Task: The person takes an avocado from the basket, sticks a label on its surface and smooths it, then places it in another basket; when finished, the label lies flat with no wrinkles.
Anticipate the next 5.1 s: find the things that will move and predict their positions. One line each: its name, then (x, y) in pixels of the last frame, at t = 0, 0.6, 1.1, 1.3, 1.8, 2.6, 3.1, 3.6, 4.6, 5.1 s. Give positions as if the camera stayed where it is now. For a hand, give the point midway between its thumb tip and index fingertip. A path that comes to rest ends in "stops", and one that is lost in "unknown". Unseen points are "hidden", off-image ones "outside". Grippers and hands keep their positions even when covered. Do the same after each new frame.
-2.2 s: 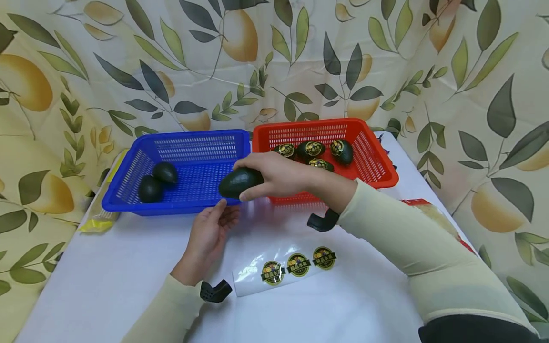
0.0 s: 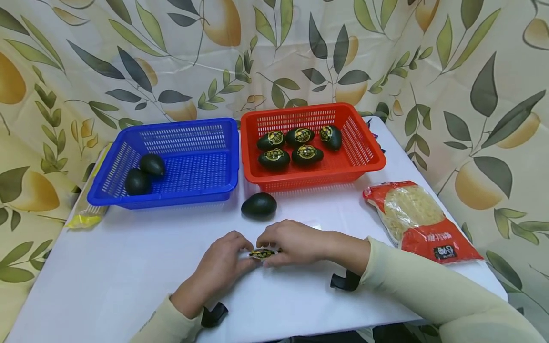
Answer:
round black and gold label: (262, 253) (261, 240) (263, 222) (260, 220) (263, 217) (261, 201) (262, 201) (263, 203) (258, 200) (264, 205)
white label backing sheet: (269, 254) (262, 249) (275, 259) (277, 263) stops
left hand: (266, 257) (263, 251) (269, 257) (266, 230) (264, 221) (265, 204) (261, 208) (265, 206) (267, 200) (266, 202)
right hand: (271, 259) (275, 241) (279, 228) (277, 227) (276, 220) (277, 203) (279, 203) (282, 200) (269, 203) (266, 208)

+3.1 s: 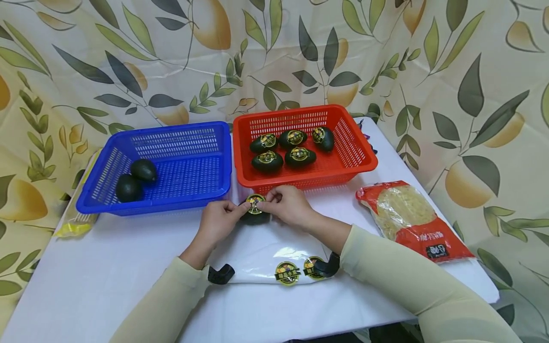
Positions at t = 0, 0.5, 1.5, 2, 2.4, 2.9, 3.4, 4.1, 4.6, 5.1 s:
dark green avocado: (254, 212) (254, 212) (253, 213) (256, 213) (258, 217) (288, 163) (312, 129) (327, 156) stops
round black and gold label: (255, 204) (256, 206) (251, 203) (257, 208) (261, 212) (295, 157) (317, 122) (325, 138) (329, 148) (329, 148)
left hand: (255, 212) (258, 210) (260, 203) (260, 205) (256, 201) (262, 193) (266, 191) (264, 190) (257, 200) (226, 196)
right hand: (272, 205) (276, 203) (262, 206) (259, 211) (265, 217) (294, 166) (319, 130) (334, 155) (297, 138) (162, 155)

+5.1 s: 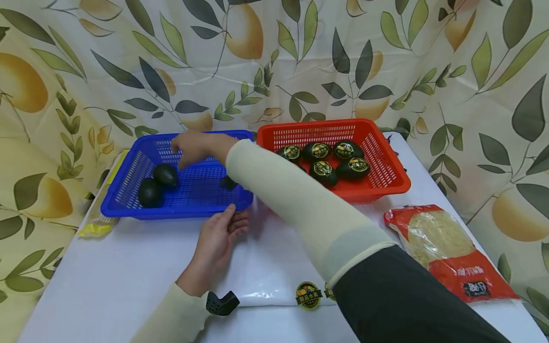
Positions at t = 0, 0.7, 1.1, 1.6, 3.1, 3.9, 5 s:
dark green avocado: (166, 176) (164, 176) (170, 158) (242, 175) (297, 241) stops
round black and gold label: (309, 295) (309, 295) (309, 295) (309, 295) (308, 283) (304, 270) (294, 242)
round black and gold label: (331, 291) (331, 291) (331, 291) (331, 291) (339, 282) hidden (338, 298)
white label backing sheet: (289, 288) (289, 288) (289, 288) (289, 288) (297, 283) (294, 273) (292, 300)
left hand: (249, 209) (245, 211) (250, 209) (251, 209) (306, 285) (300, 275) (301, 246)
right hand: (187, 161) (171, 178) (177, 161) (244, 180) (301, 243) (318, 274) (312, 252)

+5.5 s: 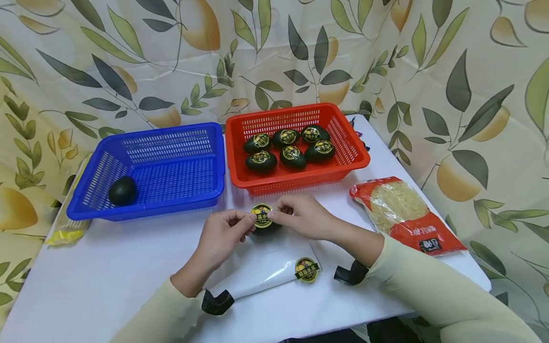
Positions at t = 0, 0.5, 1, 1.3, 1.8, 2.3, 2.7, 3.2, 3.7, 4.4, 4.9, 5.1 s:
dark green avocado: (265, 222) (265, 222) (265, 222) (265, 222) (261, 224) (262, 225) (263, 221) (263, 223) (268, 219) (260, 166) (259, 175) (261, 177)
round black and gold label: (262, 215) (262, 218) (262, 218) (263, 219) (260, 220) (260, 224) (260, 220) (263, 222) (271, 215) (256, 162) (254, 176) hidden
left hand: (264, 222) (266, 222) (262, 218) (264, 216) (269, 216) (265, 222) (268, 224) (266, 224) (262, 205) (260, 189) (259, 189) (255, 193)
right hand: (281, 217) (280, 219) (280, 215) (279, 213) (269, 221) (270, 223) (268, 224) (266, 225) (272, 218) (264, 167) (265, 181) (260, 175)

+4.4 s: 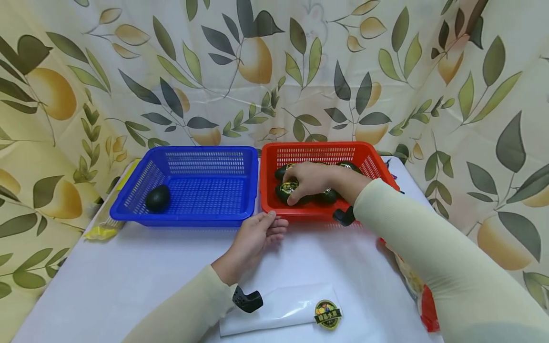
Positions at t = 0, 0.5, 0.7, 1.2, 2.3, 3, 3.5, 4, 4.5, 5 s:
dark green avocado: (158, 198) (158, 198) (158, 198) (158, 198) (154, 199) (233, 189) (283, 250) (292, 258) stops
round black and gold label: (289, 188) (284, 201) hidden hidden (290, 201) stops
round black and gold label: (327, 314) (327, 314) (327, 314) (327, 314) (327, 314) (327, 314) (327, 314) (327, 314) (327, 314) (313, 291)
white label backing sheet: (279, 311) (279, 311) (279, 311) (279, 311) (279, 311) (279, 311) (279, 311) (279, 311) (290, 312) (282, 290)
left hand: (289, 215) (288, 215) (283, 218) (238, 219) (240, 219) (239, 219) (242, 222) (305, 290) (316, 310) (302, 294)
right hand: (295, 194) (293, 208) (290, 201) (200, 182) (168, 201) (239, 195) (291, 254) (298, 263) (300, 259) (301, 248)

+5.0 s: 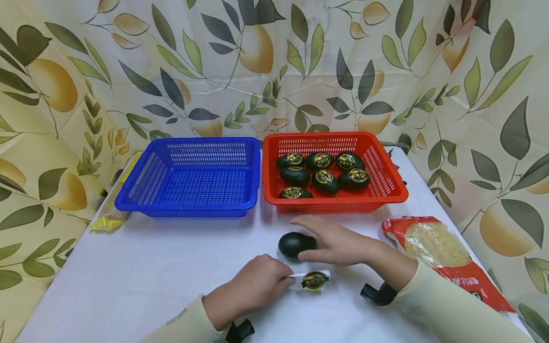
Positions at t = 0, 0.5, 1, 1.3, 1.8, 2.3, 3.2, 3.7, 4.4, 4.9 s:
round black and gold label: (315, 280) (298, 252) (301, 235) (300, 235) (295, 236) stops
white label backing sheet: (285, 279) (272, 269) (269, 277) (270, 286) (275, 324) stops
left hand: (304, 283) (286, 269) (292, 279) (294, 290) (301, 242) (297, 243) (299, 242) (295, 236) (301, 240) (300, 238)
right hand: (303, 239) (305, 261) (318, 238) (317, 241) (307, 245) (310, 233) (312, 241) (312, 239) (300, 242) (301, 242)

